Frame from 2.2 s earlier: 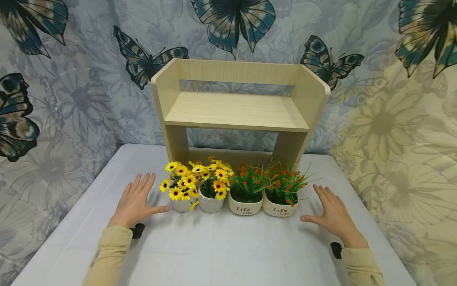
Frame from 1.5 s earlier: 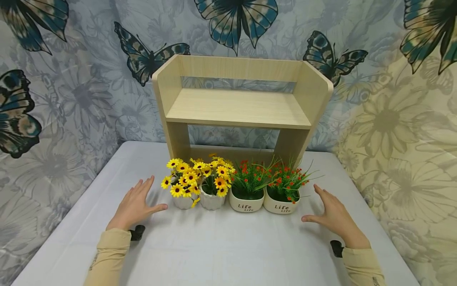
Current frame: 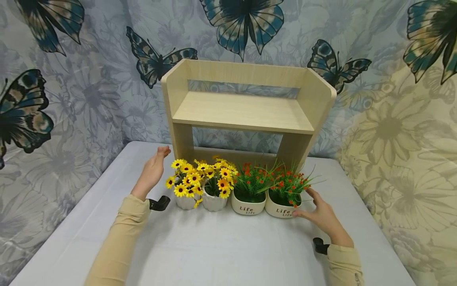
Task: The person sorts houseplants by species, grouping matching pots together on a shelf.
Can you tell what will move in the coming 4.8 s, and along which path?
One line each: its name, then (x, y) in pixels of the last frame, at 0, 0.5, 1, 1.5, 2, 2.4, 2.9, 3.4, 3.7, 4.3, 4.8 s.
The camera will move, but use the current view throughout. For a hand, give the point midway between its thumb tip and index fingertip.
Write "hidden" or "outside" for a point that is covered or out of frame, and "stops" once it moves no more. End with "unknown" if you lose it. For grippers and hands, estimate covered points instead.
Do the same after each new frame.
red-flowered plant in cream Life pot: (285, 197) (285, 197) (285, 197) (285, 198) (285, 198) (289, 199) (301, 190) (302, 174) (300, 158) (271, 117) (246, 98)
left hand: (171, 146) (174, 132) (175, 122) stops
right hand: (308, 199) (305, 200) (304, 201) (299, 201) (297, 201) (300, 204) (314, 195) (312, 183) (311, 167) (283, 123) (257, 104)

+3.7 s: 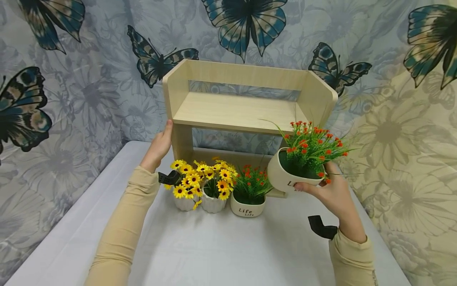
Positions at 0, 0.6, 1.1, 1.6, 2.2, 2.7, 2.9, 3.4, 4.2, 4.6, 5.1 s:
red-flowered plant in cream Life pot: (301, 160) (275, 118) (249, 99) (226, 87) (214, 87) stops
right hand: (312, 169) (285, 125) (259, 105) (236, 92) (225, 92) (223, 93) (223, 92) (233, 90) (262, 120) (269, 140) (279, 174)

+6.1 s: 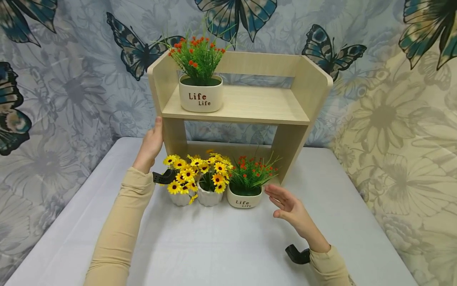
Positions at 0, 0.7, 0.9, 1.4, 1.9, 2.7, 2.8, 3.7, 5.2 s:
red-flowered plant in cream Life pot: (246, 188) (246, 188) (246, 188) (246, 188) (246, 187) (252, 185) (255, 181) (266, 159) (284, 102)
right hand: (277, 199) (268, 190) (265, 189) (258, 189) (255, 190) (260, 188) (262, 186) (276, 162) (296, 105)

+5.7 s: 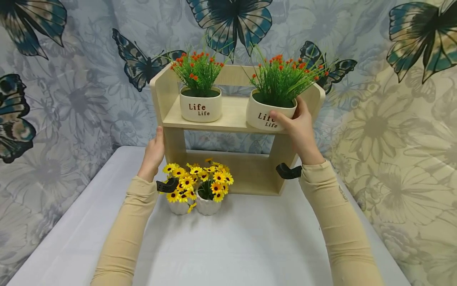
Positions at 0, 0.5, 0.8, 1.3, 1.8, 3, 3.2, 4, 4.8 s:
right hand: (287, 101) (289, 97) (283, 97) (284, 98) (288, 98) (265, 155) (255, 168) (230, 193) (214, 195)

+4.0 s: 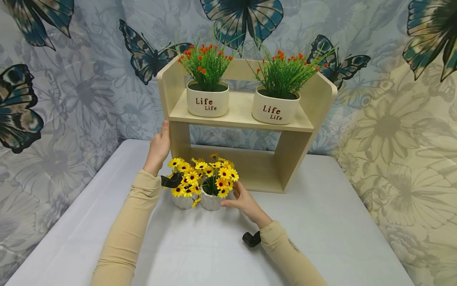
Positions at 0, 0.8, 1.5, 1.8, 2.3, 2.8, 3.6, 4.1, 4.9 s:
yellow daisies in white pot: (214, 184) (215, 185) (214, 185) (215, 185) (215, 184) (219, 178) (218, 161) stops
right hand: (235, 190) (219, 192) (215, 193) (214, 194) (216, 194) (219, 187) (227, 180) (221, 175) (222, 169)

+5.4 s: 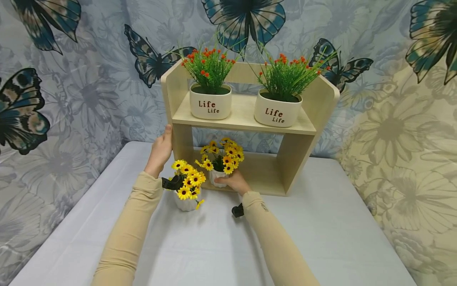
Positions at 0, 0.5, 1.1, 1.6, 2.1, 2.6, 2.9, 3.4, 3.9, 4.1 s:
right hand: (225, 171) (234, 173) (232, 185) (216, 197) (202, 197) (192, 194) (187, 193) (191, 191) (194, 192) (199, 193)

